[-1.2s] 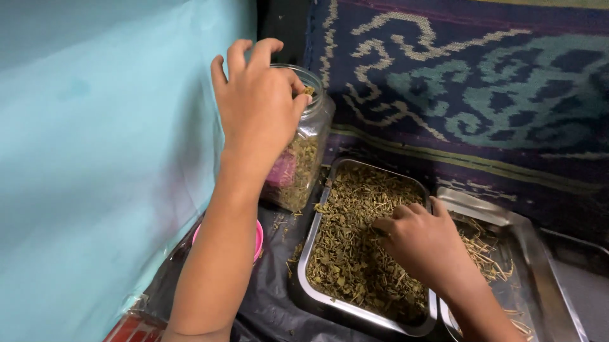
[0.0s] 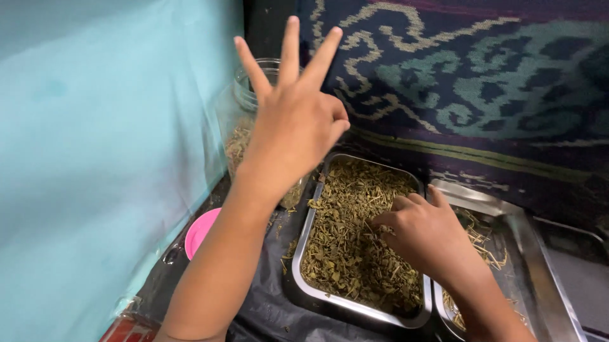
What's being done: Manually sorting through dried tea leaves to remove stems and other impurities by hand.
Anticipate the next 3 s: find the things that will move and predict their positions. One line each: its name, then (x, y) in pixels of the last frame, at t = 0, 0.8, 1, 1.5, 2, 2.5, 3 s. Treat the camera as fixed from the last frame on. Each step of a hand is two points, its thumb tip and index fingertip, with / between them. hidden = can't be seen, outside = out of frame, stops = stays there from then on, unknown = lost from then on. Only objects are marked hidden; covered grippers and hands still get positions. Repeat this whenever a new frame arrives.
small dried tea stem: hidden hidden hidden (449, 203) (507, 202) hidden hidden
left hand: (352, 124)/(348, 126) (356, 139)/(353, 143) (355, 143)/(353, 142) (365, 144)/(360, 146) (364, 147)/(360, 148) (366, 151)/(363, 151) (368, 155)/(364, 154)
right hand: (382, 233)/(373, 223) (373, 227)/(377, 232) (368, 225)/(375, 225) (441, 204)/(443, 205) (512, 208)/(513, 213) (440, 229)/(438, 211) (441, 228)/(435, 210)

